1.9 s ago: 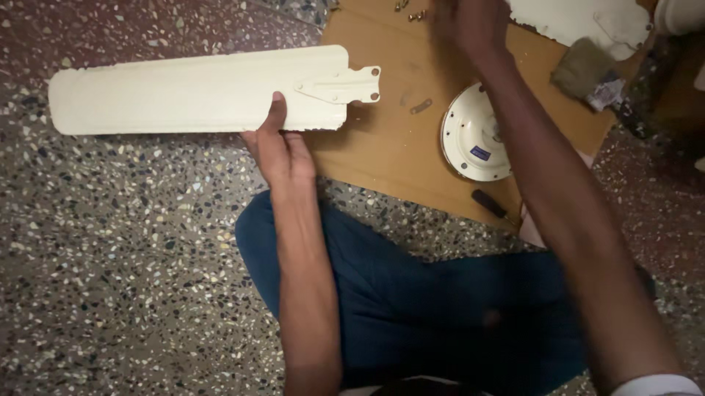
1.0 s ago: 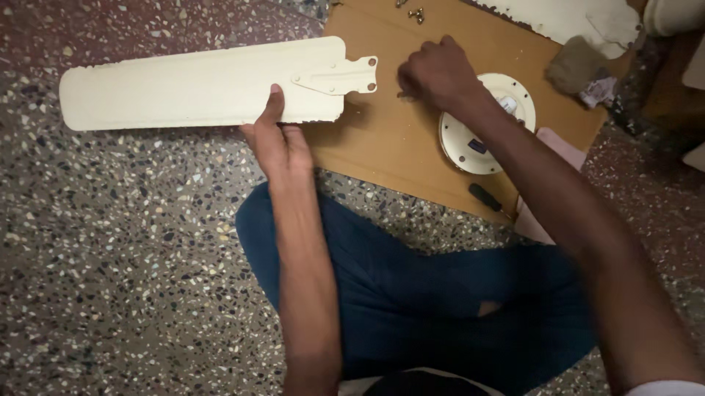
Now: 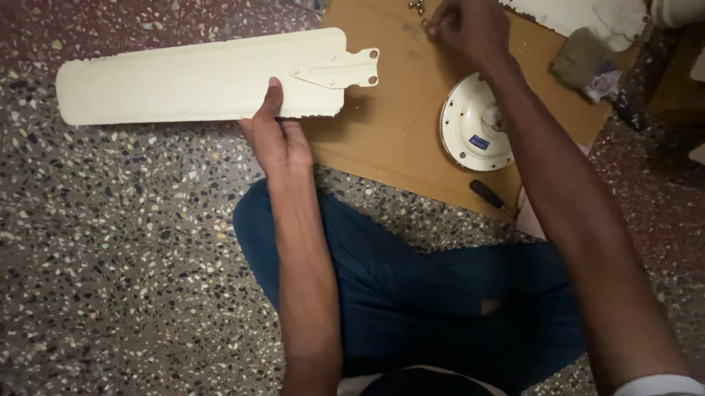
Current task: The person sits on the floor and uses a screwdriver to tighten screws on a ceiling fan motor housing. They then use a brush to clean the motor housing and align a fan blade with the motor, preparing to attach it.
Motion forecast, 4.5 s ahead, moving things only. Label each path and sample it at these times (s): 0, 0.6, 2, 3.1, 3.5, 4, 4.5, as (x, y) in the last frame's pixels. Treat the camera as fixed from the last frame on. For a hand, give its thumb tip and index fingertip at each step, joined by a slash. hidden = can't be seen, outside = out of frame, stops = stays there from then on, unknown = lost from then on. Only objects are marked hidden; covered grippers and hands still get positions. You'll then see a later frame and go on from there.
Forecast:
cream ceiling fan blade: (213, 79) (214, 80) (214, 81) (218, 85) (222, 85) stops
small flat brown gasket strip: (430, 31) (410, 62) (439, 120) (440, 118) stops
left hand: (277, 84)/(250, 67) (281, 84)/(250, 67) (295, 92)/(270, 74) (296, 95)/(275, 77) stops
right hand: (438, 26)/(445, 16) (415, 56)/(420, 49) (446, 108)/(444, 100) (428, 161)/(442, 118) (440, 157)/(443, 123) (448, 149)/(444, 120) (450, 147)/(444, 121)

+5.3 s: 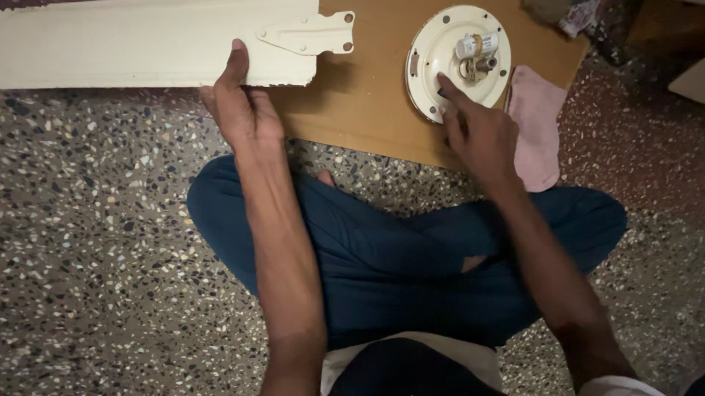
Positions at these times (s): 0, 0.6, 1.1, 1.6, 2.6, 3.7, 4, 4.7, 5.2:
cream ceiling fan blade: (163, 43) (164, 41) (166, 40) (156, 34) (140, 17) (175, 22) (180, 21) (195, 27) (218, 30)
small metal screw: hidden hidden hidden hidden hidden (452, 166) (433, 165) hidden hidden
left hand: (239, 47)/(220, 33) (243, 48)/(218, 30) (245, 49)/(219, 32) (243, 44)/(214, 24) (256, 41)/(219, 23) (289, 54)/(260, 35) (292, 54)/(258, 36) (297, 57)/(270, 39) (321, 57)/(308, 43)
right hand: (444, 109)/(441, 76) (427, 116)/(430, 80) (420, 113)/(425, 77) (435, 34)/(434, 21) outside (464, 164)/(467, 155) (449, 165)/(443, 155) (343, 74)/(331, 75) (344, 78)/(335, 77)

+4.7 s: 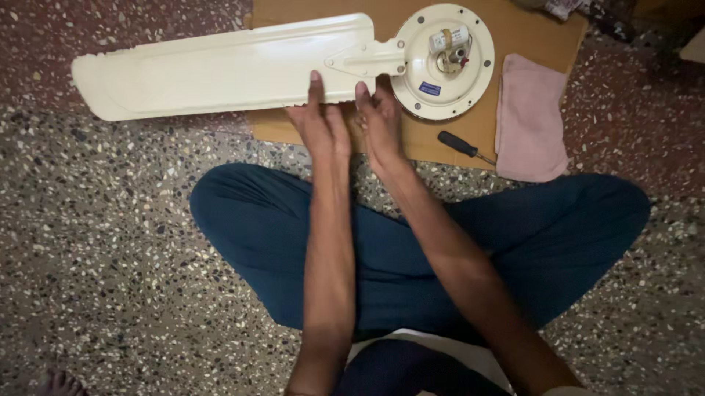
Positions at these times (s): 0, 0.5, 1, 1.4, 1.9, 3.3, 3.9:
cream ceiling fan blade: (235, 69) (252, 68) (260, 73) (259, 67) (240, 72) stops
left hand: (318, 80)/(296, 68) (338, 76)/(329, 66) (333, 73)/(333, 67) (348, 72)/(326, 58) stops
right hand: (359, 88)/(349, 90) (361, 92)/(354, 92) (359, 90)/(351, 100) (362, 94)/(351, 101) (407, 154)/(404, 138) (413, 158)/(419, 140) (413, 160)/(419, 143)

